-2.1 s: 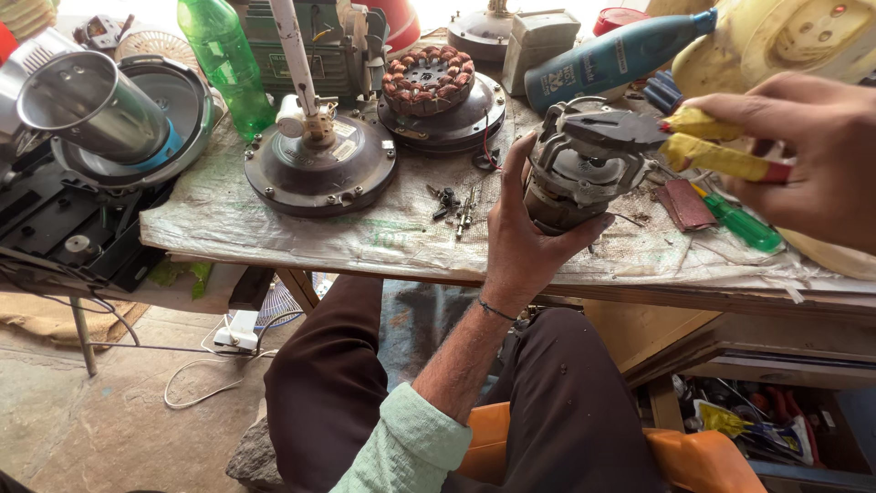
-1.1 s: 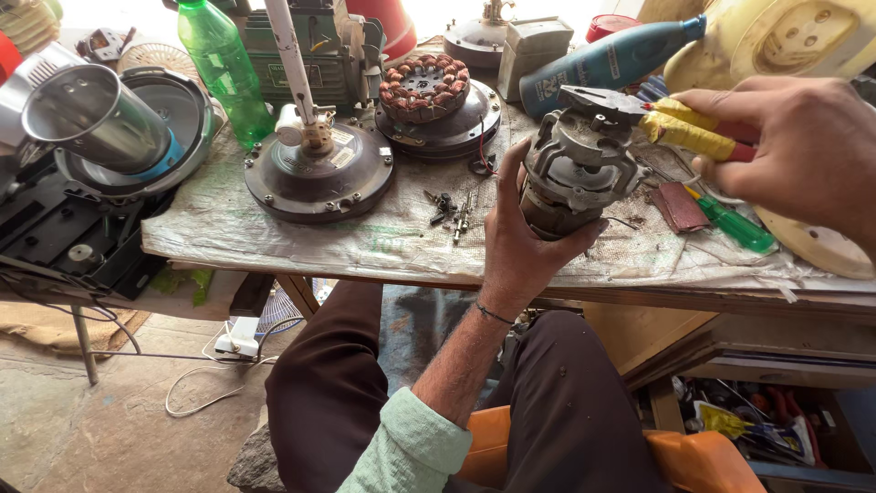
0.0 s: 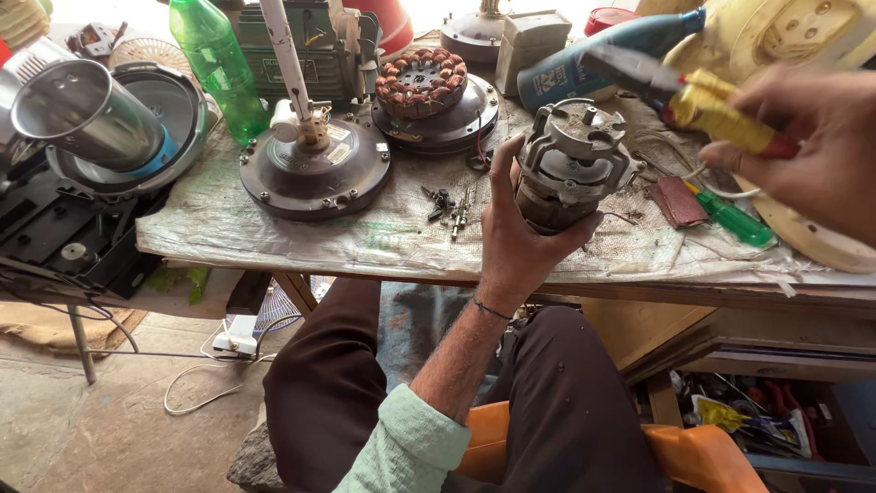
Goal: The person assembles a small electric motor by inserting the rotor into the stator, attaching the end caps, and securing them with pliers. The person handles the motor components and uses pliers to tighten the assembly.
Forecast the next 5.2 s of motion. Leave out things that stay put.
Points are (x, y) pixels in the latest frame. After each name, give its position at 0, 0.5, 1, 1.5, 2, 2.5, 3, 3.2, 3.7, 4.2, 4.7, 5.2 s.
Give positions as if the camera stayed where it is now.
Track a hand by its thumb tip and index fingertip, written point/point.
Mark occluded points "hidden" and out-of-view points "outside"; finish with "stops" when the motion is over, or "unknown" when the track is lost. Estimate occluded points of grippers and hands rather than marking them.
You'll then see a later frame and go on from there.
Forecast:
small grey electric motor: (569, 164) (568, 169) (569, 172) (560, 179) (554, 175) (552, 176) (557, 177) (563, 172) (556, 172) (557, 171) (562, 172) (565, 173)
pliers with yellow and red handles: (691, 99) (673, 129) (658, 140) (659, 142) (634, 74) (615, 106) (633, 111) (724, 56) (661, 98) (688, 76) (707, 73) (719, 72)
right hand: (706, 154)/(723, 115) (712, 209)/(711, 170) (714, 211)/(704, 177) (708, 214)/(703, 163) (673, 124)/(695, 48) (686, 90)/(699, 77) (704, 107)/(713, 93) (701, 111)/(725, 95) (706, 106)/(711, 93) (732, 96)/(732, 73) (722, 115)/(704, 104) (718, 110)/(706, 88)

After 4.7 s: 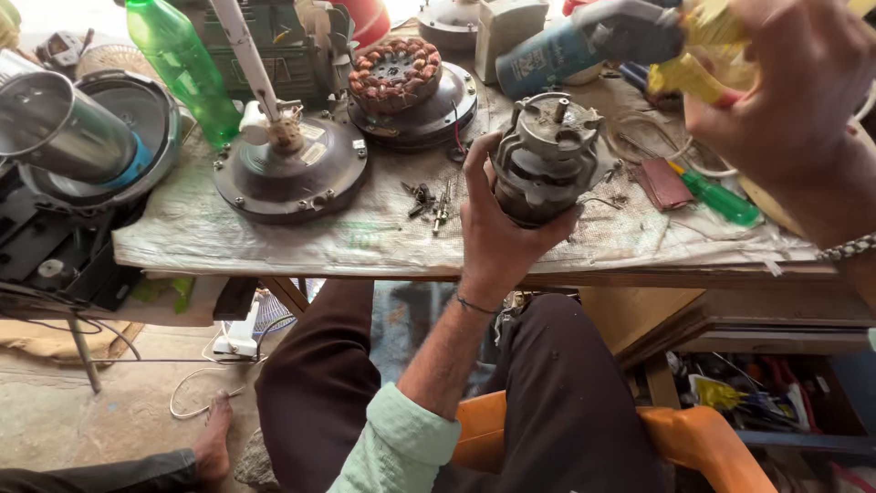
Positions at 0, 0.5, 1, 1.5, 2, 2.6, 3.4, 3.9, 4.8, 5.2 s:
pliers with yellow and red handles: (691, 48) (704, 46) (691, 60) (648, 76) (694, 59) (634, 98) (673, 62) (659, 83) (680, 153) (692, 192)
left hand: (578, 210)/(499, 134) (582, 209)/(504, 134) (583, 206)/(504, 142) (581, 205)/(499, 144) (588, 206)/(468, 124) (586, 210)/(472, 130) (587, 205)/(473, 130) (586, 205)/(483, 128) (573, 204)/(470, 130) (565, 203)/(463, 129)
right hand: (708, 91)/(689, 80) (704, 85)/(691, 63) (707, 91)/(720, 81) (692, 85)/(689, 50) (718, 85)/(725, 65) (685, 87)/(701, 69) (692, 92)/(692, 69) (697, 90)/(713, 61) (521, 179)/(528, 91) (521, 177)/(533, 104)

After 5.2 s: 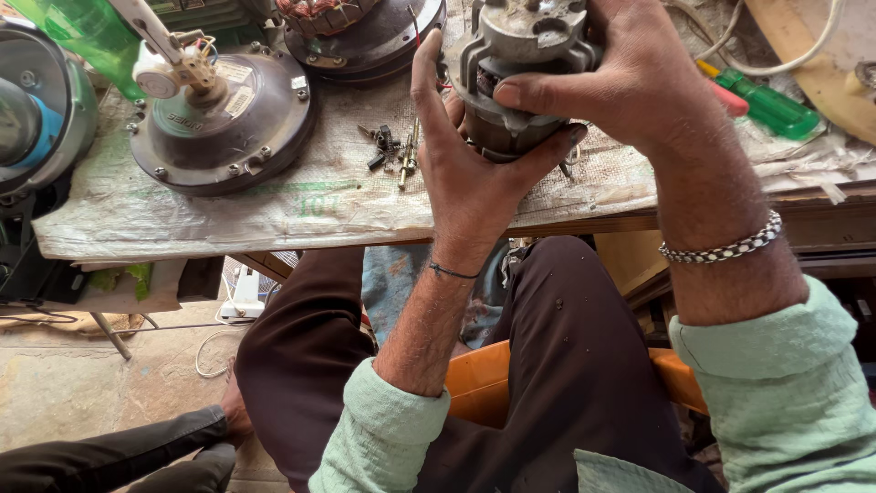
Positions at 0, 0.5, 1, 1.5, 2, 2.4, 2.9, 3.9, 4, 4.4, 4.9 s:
small grey electric motor: (523, 75) (517, 71) (519, 72) (515, 69) (528, 72) (536, 72) (539, 79) (550, 72) (547, 73) (553, 72) (558, 74)
pliers with yellow and red handles: (728, 100) (728, 100) (728, 100) (728, 100) (623, 74) outside outside outside outside outside outside
left hand: (566, 129)/(433, 46) (570, 128)/(462, 35) (569, 129)/(465, 41) (569, 134)/(462, 44) (581, 129)/(475, 44) (587, 126)/(484, 43) (584, 131)/(486, 45) (593, 129)/(497, 44) (591, 130)/(495, 50) (593, 134)/(498, 50) (599, 133)/(505, 50)
right hand: (509, 102)/(520, 0) (526, 84)/(530, 6) (526, 90)/(533, 13) (541, 82)/outside (622, 115)/(663, 72) (695, 13)/outside (687, 2)/outside outside outside outside outside

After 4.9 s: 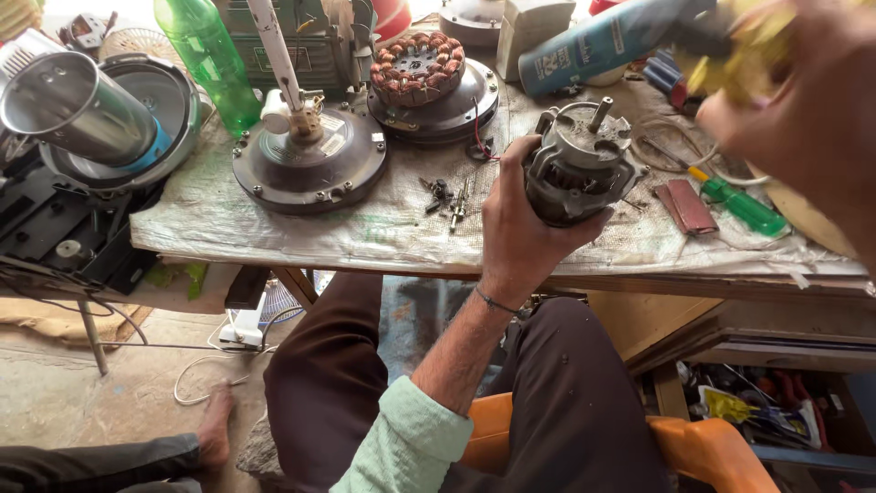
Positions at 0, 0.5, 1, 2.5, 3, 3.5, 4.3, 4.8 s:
small grey electric motor: (579, 162) (572, 162) (570, 155) (575, 164) (566, 172) (567, 167) (559, 157) (564, 159)
pliers with yellow and red handles: (739, 55) (726, 45) (721, 49) hidden hidden hidden (648, 174) (676, 128)
left hand: (609, 212)/(539, 138) (603, 212)/(532, 135) (603, 207)/(524, 125) (603, 207)/(487, 115) (603, 205)/(499, 122) (604, 209)/(525, 132) (591, 211)/(519, 134) (596, 209)/(524, 131)
right hand: (707, 87)/(723, 41) (695, 86)/(721, 69) (697, 108)/(717, 69) (573, 158)/(583, 114) (589, 183)/(559, 153) (571, 139)/(567, 127) (620, 101)/(606, 95) (669, 149)/(708, 102)

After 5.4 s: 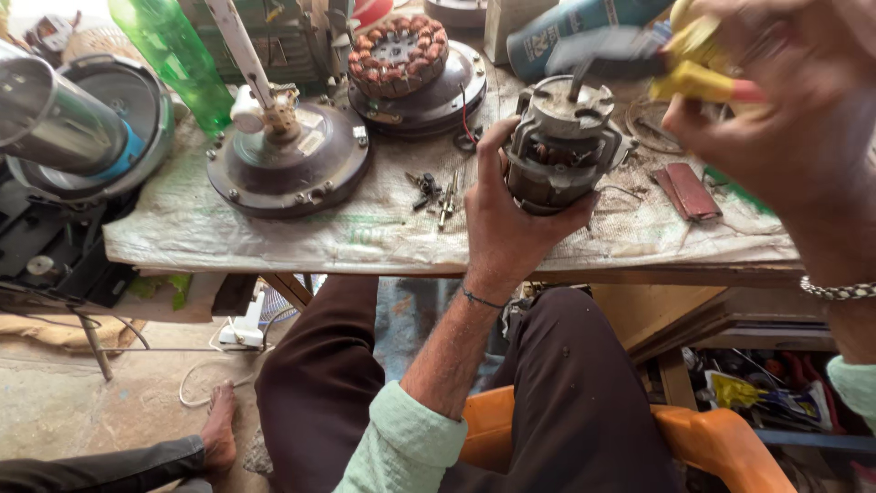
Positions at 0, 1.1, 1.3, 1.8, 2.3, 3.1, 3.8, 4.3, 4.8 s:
pliers with yellow and red handles: (680, 63) (661, 154) stops
long brass-coloured bolt: (445, 210) hidden hidden hidden hidden (606, 124) (576, 148) (570, 164) hidden
left hand: (597, 199)/(520, 120) (570, 204)/(534, 149) (590, 208)/(508, 129) (590, 203)/(512, 122) (586, 202)/(510, 124) (602, 193)/(527, 120) stops
right hand: (674, 96)/(680, 39) (510, 174)/(511, 176) (443, 239)/(451, 239) (434, 236)/(439, 231) (423, 230)/(434, 231) (649, 96)/(644, 82) (588, 119)/(581, 96) (604, 156)/(579, 142) (563, 159)/(594, 146)

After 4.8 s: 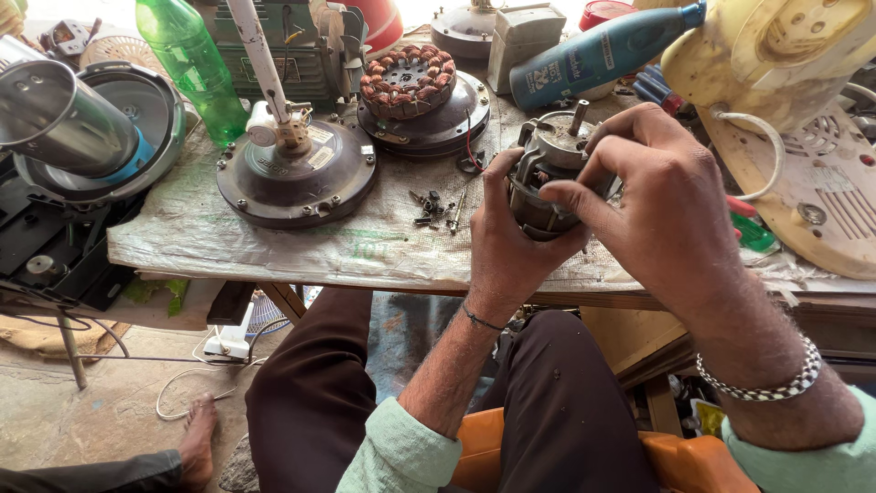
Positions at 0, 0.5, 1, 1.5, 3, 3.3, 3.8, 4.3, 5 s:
small grey electric motor: (554, 175) (565, 174) (561, 171) (564, 172) (561, 174) (552, 172) (549, 171) (537, 174) (536, 178)
left hand: (590, 223)/(522, 152) (595, 224)/(525, 149) (597, 221)/(524, 146) (598, 222)/(526, 146) (597, 220)/(524, 147) (585, 219)/(518, 146) (562, 221)/(513, 152) (558, 221)/(460, 147) (552, 227)/(480, 154)
right hand: (560, 186)/(589, 176) (598, 187)/(584, 76) (592, 192)/(579, 77) (598, 193)/(576, 85) (592, 173)/(605, 93) (583, 184)/(586, 170) (576, 184)/(590, 185) (565, 194)/(584, 185) (566, 189)/(586, 179)

